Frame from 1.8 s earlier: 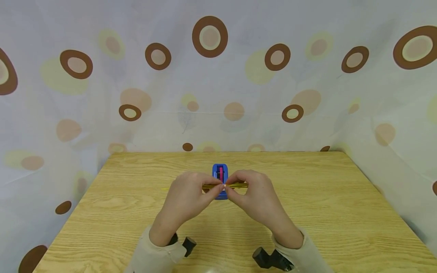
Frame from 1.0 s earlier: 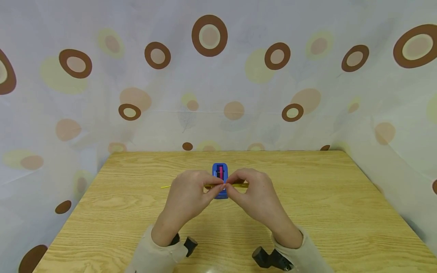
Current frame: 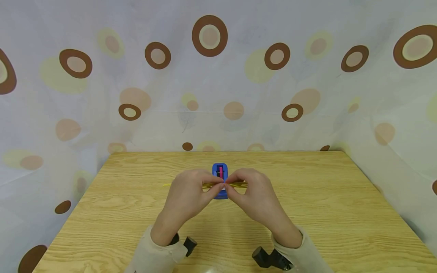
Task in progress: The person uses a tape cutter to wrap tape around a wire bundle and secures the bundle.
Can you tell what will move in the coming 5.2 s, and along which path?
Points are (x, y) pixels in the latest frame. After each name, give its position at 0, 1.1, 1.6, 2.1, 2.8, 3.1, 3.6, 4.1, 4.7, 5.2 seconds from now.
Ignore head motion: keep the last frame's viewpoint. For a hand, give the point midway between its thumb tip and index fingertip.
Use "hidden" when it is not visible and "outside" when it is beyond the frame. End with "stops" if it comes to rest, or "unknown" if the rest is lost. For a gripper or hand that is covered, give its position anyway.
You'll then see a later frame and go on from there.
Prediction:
left hand: (229, 183) (230, 185) (231, 185) (230, 185) (227, 183) (226, 183) (224, 183) (221, 182) (217, 179) (216, 180)
right hand: (229, 184) (229, 184) (230, 183) (231, 183) (230, 183) (230, 183) (233, 183) (235, 182) stops

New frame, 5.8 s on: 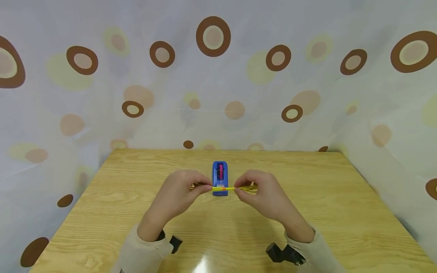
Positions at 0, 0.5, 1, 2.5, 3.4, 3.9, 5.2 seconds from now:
yellow wire bundle: (223, 189) (222, 198) (221, 206) (219, 217) (220, 222) (220, 223) (220, 227)
small piece of pink tape: (223, 189) (222, 198) (222, 206) (220, 217) (220, 222) (221, 223) (222, 227)
left hand: (218, 186) (217, 195) (217, 202) (214, 213) (215, 217) (215, 219) (215, 223)
right hand: (239, 187) (237, 198) (236, 204) (235, 215) (235, 219) (236, 220) (236, 223)

